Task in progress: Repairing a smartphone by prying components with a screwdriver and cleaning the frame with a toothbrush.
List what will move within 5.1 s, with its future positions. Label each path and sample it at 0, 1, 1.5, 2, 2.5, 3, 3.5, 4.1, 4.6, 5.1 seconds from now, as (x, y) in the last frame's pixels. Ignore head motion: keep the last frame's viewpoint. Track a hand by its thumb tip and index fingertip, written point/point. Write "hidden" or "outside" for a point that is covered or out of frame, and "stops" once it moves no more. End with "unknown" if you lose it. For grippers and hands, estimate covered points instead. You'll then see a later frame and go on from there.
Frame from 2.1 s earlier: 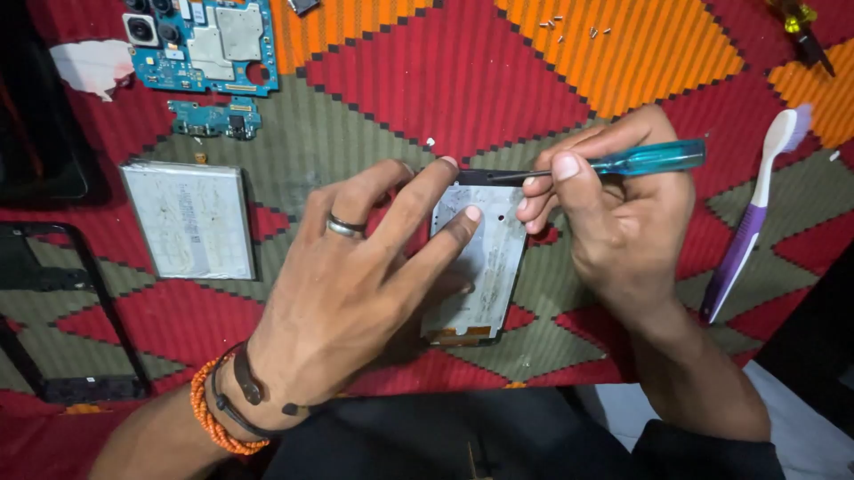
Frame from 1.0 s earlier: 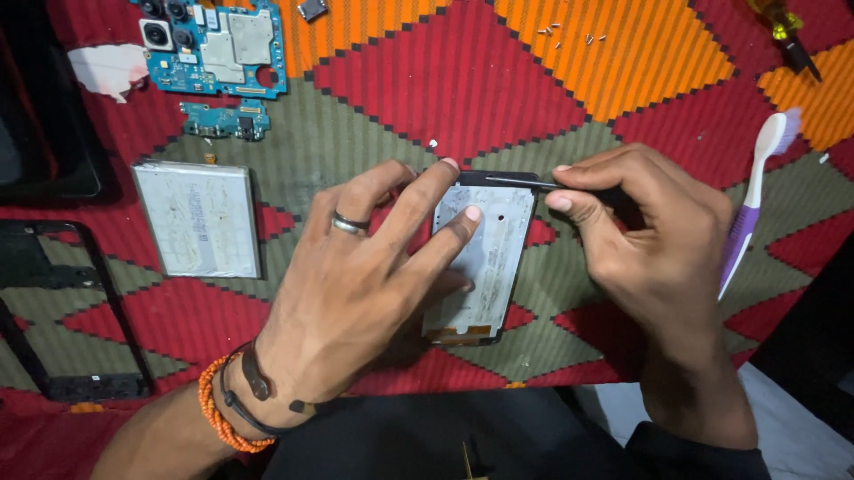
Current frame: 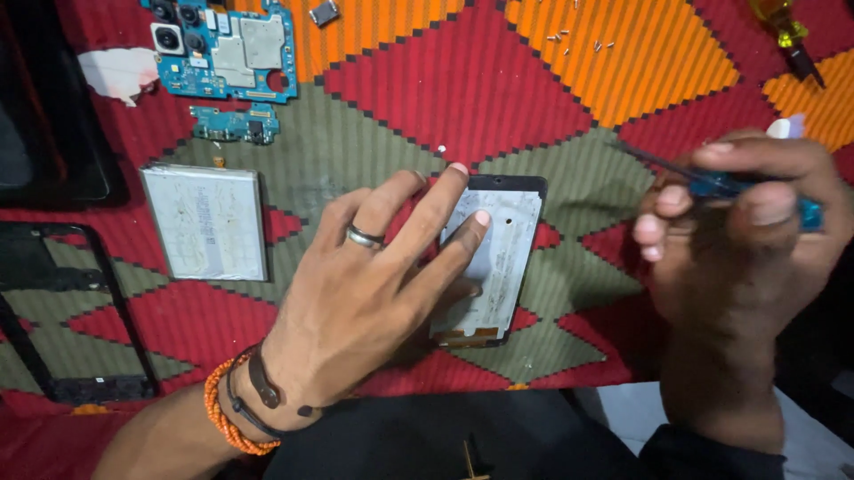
teal-handled screwdriver: (721, 185) (632, 216) (566, 268) (562, 266) (559, 261) (563, 255) (572, 258) (557, 256) (557, 259) (564, 255)
phone chassis with silver metal plate: (488, 263) (485, 254) (487, 253) (488, 246) (490, 246) (490, 247) (491, 256) (489, 247) stops
left hand: (478, 266)/(471, 215) (480, 272)/(447, 204) (481, 288)/(493, 245) (480, 268)/(492, 229) (477, 272)/(491, 233) (473, 260)/(493, 222) (481, 273)/(491, 234) (473, 258)/(493, 220) (470, 248)/(496, 220) (477, 252)/(497, 223)
right hand: (768, 196)/(717, 172) (588, 195)/(606, 193) (530, 240)/(568, 249) (525, 234)/(547, 266) (525, 230)/(537, 255) (530, 224)/(564, 242) (535, 227)/(568, 245) (530, 235)/(562, 243) (524, 228)/(534, 265) (536, 225)/(573, 240)

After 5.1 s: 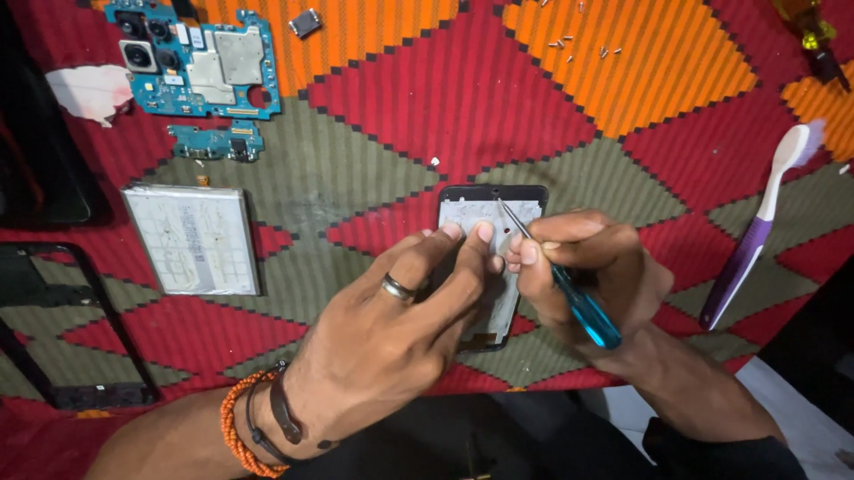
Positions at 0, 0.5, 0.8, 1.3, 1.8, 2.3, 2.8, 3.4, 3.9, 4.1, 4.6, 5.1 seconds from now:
teal-handled screwdriver: (558, 276) (557, 277) (546, 278) (543, 270) (543, 268) (574, 260) (576, 259) (579, 257) (573, 264) (576, 260) (672, 240) (636, 282)
phone chassis with silver metal plate: (484, 269) (485, 267) (482, 270) (484, 281) (485, 276) (490, 267) (492, 265) (491, 263) (493, 258) (495, 260) (499, 259) (503, 262)
left hand: (466, 276)/(487, 247) (465, 270)/(484, 239) (467, 283)/(485, 246) (474, 305)/(485, 263) (472, 299)/(491, 267) (482, 285)/(494, 252) (482, 279)/(497, 251) (490, 279)/(499, 251) (482, 279)/(496, 250) (479, 278)/(494, 255) (488, 270)/(504, 248) (489, 263)/(505, 258)
right hand: (530, 243)/(567, 260) (523, 247)/(529, 275) (505, 240)/(569, 286) (508, 232)/(543, 251) (512, 234)/(542, 250) (528, 233)/(563, 242) (532, 236)/(556, 243) (535, 234)/(570, 239) (517, 232)/(522, 259) (513, 235)/(561, 234) (603, 222)/(608, 229) (636, 304)/(604, 280)

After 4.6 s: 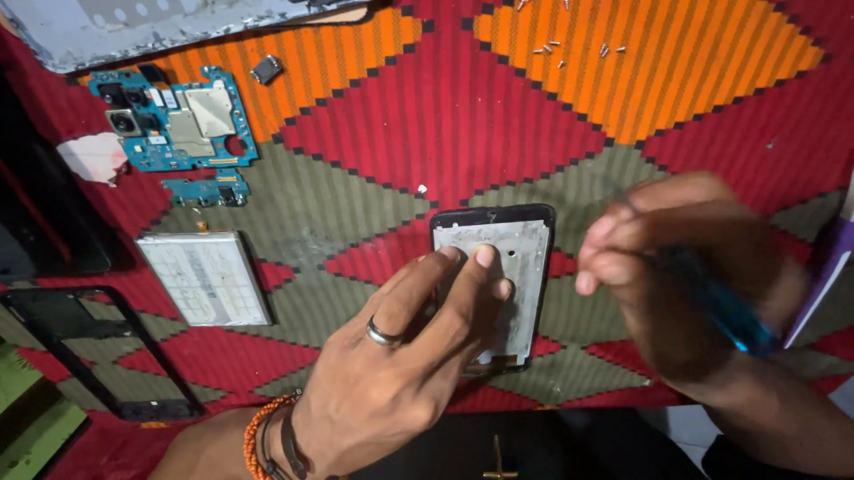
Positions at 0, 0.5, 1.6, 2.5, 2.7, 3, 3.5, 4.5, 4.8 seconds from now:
teal-handled screwdriver: (687, 271) (653, 312) (589, 326) (581, 320) (591, 323) (590, 324) (593, 324) (630, 343) (559, 314)
left hand: (476, 304)/(492, 280) (480, 295)/(494, 290) (531, 336)/(519, 272) (525, 342)/(525, 269) (524, 337)/(526, 270) (525, 338)/(525, 269) (526, 340)/(527, 269) (526, 335)/(524, 271) (507, 324)/(511, 269)
right hand: (603, 250)/(610, 256) (650, 342)/(620, 306) (579, 331)/(564, 314) (563, 310)/(558, 313) (579, 320)/(565, 322) (577, 310)/(570, 323) (577, 307)/(568, 320) (605, 357)/(576, 307) (544, 320)/(542, 295)

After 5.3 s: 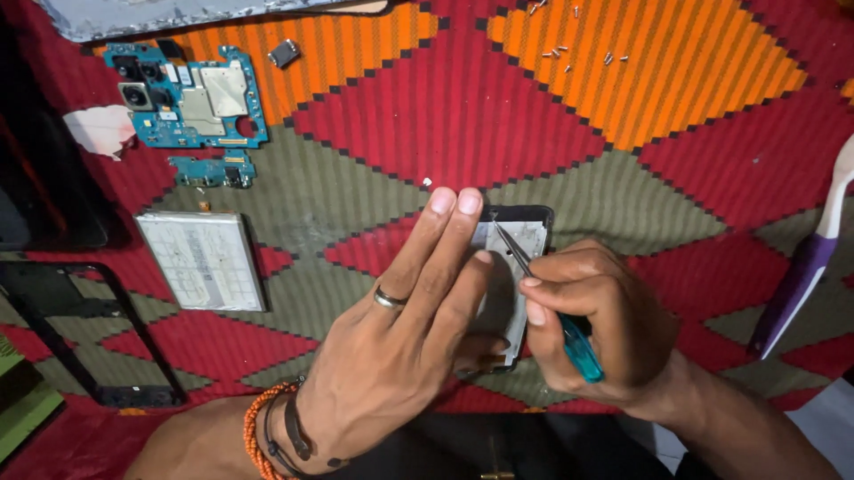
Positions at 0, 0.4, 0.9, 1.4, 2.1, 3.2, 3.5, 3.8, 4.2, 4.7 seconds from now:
teal-handled screwdriver: (551, 304) (546, 300) (543, 294) (547, 302) (600, 299) outside (784, 330) (689, 288) (667, 292) (694, 290)
phone chassis with silver metal plate: (484, 289) (483, 292) (481, 298) (483, 300) (481, 298) (470, 369) (476, 346) (490, 328) (508, 315) (518, 321)
left hand: (471, 300)/(482, 252) (476, 305)/(478, 258) (460, 296)/(477, 256) (466, 295)/(480, 257) (455, 292)/(474, 252) (452, 358)/(464, 274) (477, 321)/(465, 276) (485, 302)/(511, 230) (503, 293)/(512, 225) (508, 296)/(517, 230)
right hand: (535, 304)/(539, 293) (531, 302)/(537, 292) (530, 293)/(533, 282) (538, 301)/(536, 293) (579, 297)/(556, 285) (807, 346)/outside (772, 332)/(680, 298) (667, 290)/(634, 277) (633, 293)/(595, 280) (665, 298)/(621, 278)

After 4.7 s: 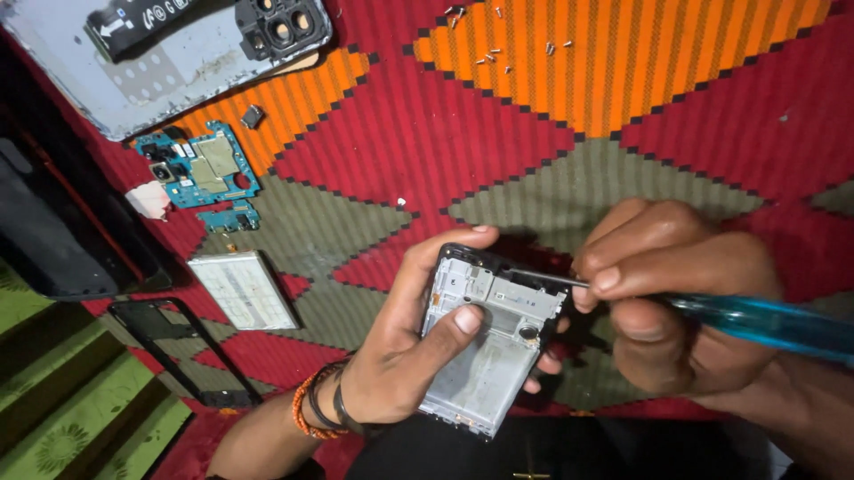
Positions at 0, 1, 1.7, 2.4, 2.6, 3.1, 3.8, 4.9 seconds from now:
teal-handled screwdriver: (674, 303) (669, 298) (678, 310) (656, 318) (610, 348) (608, 314) (519, 355) (600, 337)
phone chassis with silver metal plate: (488, 341) (478, 346) (459, 355) (446, 357) (438, 356) (426, 359) (427, 358) (427, 393)
left hand: (469, 319)/(491, 246) (461, 324)/(474, 241) (447, 328)/(453, 240) (433, 330)/(443, 236) (424, 328)/(430, 244) (407, 327)/(420, 238) (410, 335)/(402, 240) (409, 379)/(427, 251)
right hand: (631, 315)/(600, 289) (632, 309)/(605, 284) (632, 297)/(621, 282) (608, 304)/(589, 290) (564, 327)/(556, 301) (568, 294)/(576, 287) (487, 322)/(487, 324) (567, 340)/(555, 276)

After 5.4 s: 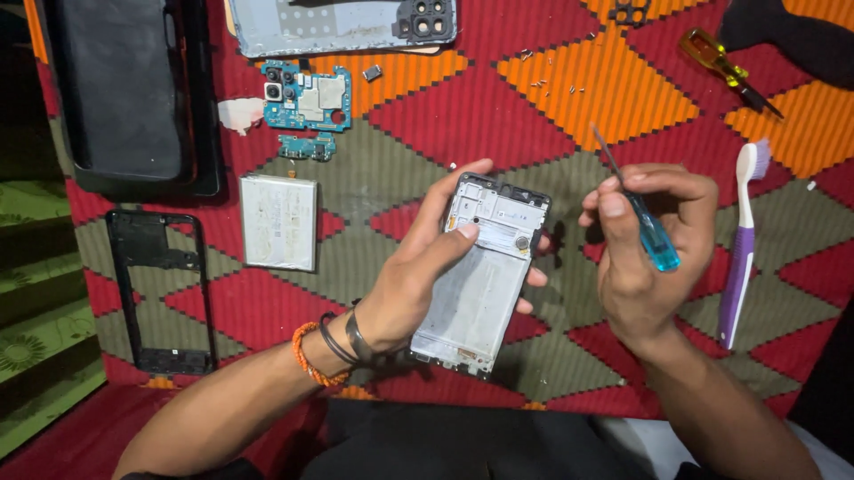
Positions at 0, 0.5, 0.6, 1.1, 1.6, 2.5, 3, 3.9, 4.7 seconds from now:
teal-handled screwdriver: (635, 204) (632, 202) (634, 202) (602, 268) (612, 282) (625, 293) (697, 287) (635, 256) (596, 233)
phone chassis with silver metal plate: (479, 276) (479, 276) (479, 275) (494, 279) (494, 290) (507, 296) (484, 277) (476, 263) (449, 233)
left hand: (477, 231)/(492, 165) (475, 232)/(483, 158) (476, 233)/(484, 160) (479, 235)/(514, 172) (486, 254)/(521, 182) (506, 273)/(539, 201) (466, 230)/(504, 163) (519, 324)/(484, 175) (490, 262)/(448, 168)
right hand: (614, 191)/(636, 189) (609, 191)/(620, 183) (612, 194)/(622, 184) (580, 266)/(576, 247) (593, 282)/(585, 261) (593, 303)/(582, 269) (671, 266)/(687, 259) (610, 249)/(603, 245) (556, 214)/(612, 260)

